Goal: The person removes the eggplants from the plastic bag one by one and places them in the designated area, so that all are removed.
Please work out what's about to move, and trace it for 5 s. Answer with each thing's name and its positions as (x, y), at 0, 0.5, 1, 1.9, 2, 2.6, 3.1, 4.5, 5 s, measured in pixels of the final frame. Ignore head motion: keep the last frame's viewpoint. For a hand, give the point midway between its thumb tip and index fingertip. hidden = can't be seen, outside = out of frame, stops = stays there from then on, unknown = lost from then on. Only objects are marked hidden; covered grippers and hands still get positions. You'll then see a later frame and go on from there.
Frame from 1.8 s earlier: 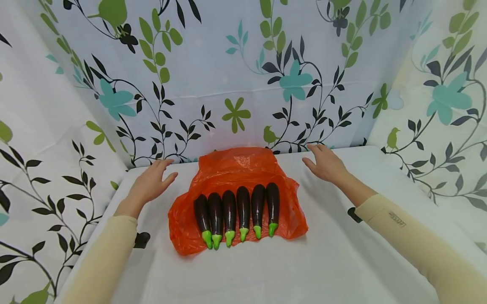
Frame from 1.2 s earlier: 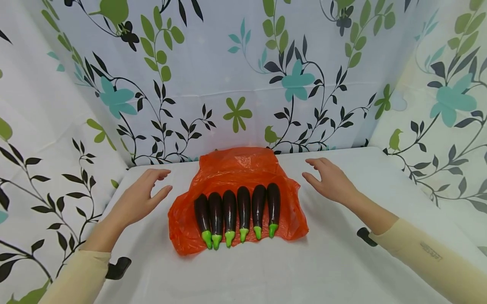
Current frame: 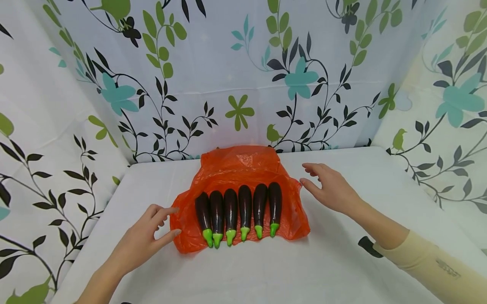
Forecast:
left hand: (176, 223) (181, 229) (181, 230) (180, 233) stops
right hand: (298, 174) (292, 177) (285, 184) (236, 209) (230, 210) (206, 221) (197, 221) (190, 227) (200, 223)

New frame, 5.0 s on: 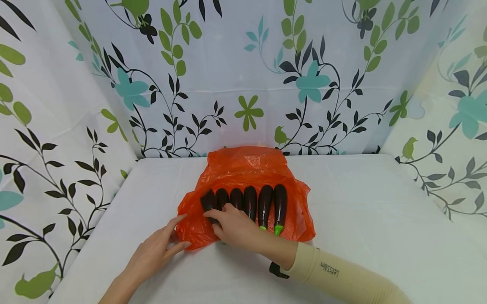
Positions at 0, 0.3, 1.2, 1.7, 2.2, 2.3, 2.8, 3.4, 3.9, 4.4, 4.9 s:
dark purple eggplant with green stem: (212, 214) (223, 214) (260, 210) (308, 145) (320, 162) (321, 166) (317, 173) stops
right hand: (206, 221) (218, 220) (265, 220) (311, 154) (318, 163) (317, 167) (315, 175) (313, 180) (313, 180) (317, 171) (306, 168)

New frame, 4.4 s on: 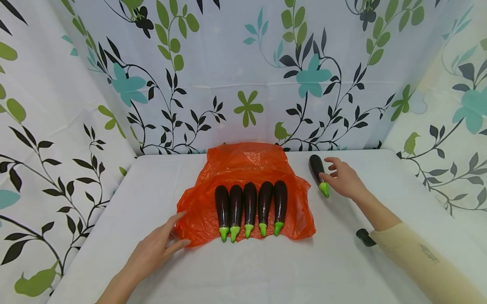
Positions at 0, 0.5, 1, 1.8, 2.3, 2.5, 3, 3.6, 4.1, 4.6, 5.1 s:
right hand: (317, 168) (307, 165) (287, 178) (272, 197) (268, 201) (267, 204) (267, 207) (271, 212) stops

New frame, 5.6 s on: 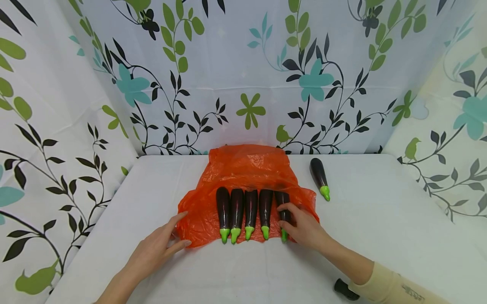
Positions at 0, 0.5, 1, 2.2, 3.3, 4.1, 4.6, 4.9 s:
dark purple eggplant with green stem: (284, 215) (279, 214) (271, 217) (344, 149) (334, 174) stops
right hand: (274, 217) (272, 225) (270, 235) (337, 154) (328, 177) (326, 178) (325, 178) (329, 174)

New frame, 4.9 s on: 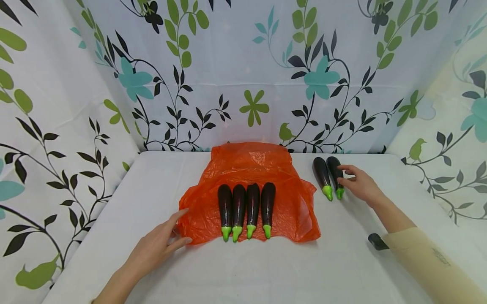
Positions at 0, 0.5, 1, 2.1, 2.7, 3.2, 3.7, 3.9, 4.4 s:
right hand: (333, 173) (330, 166) (316, 170) (268, 210) (261, 214) (259, 213) (258, 216) stops

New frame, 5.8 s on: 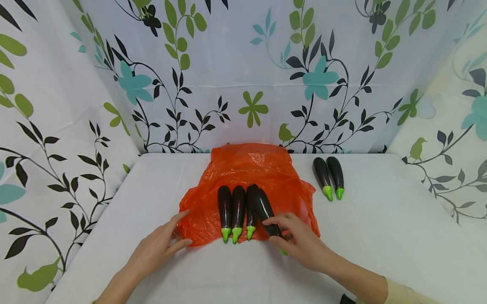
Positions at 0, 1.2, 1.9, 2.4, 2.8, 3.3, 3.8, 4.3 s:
dark purple eggplant with green stem: (267, 217) (332, 153) (352, 163) (351, 174) stops
right hand: (263, 232) (328, 161) (345, 164) (343, 176) (343, 178) (343, 175) (349, 170) (338, 161)

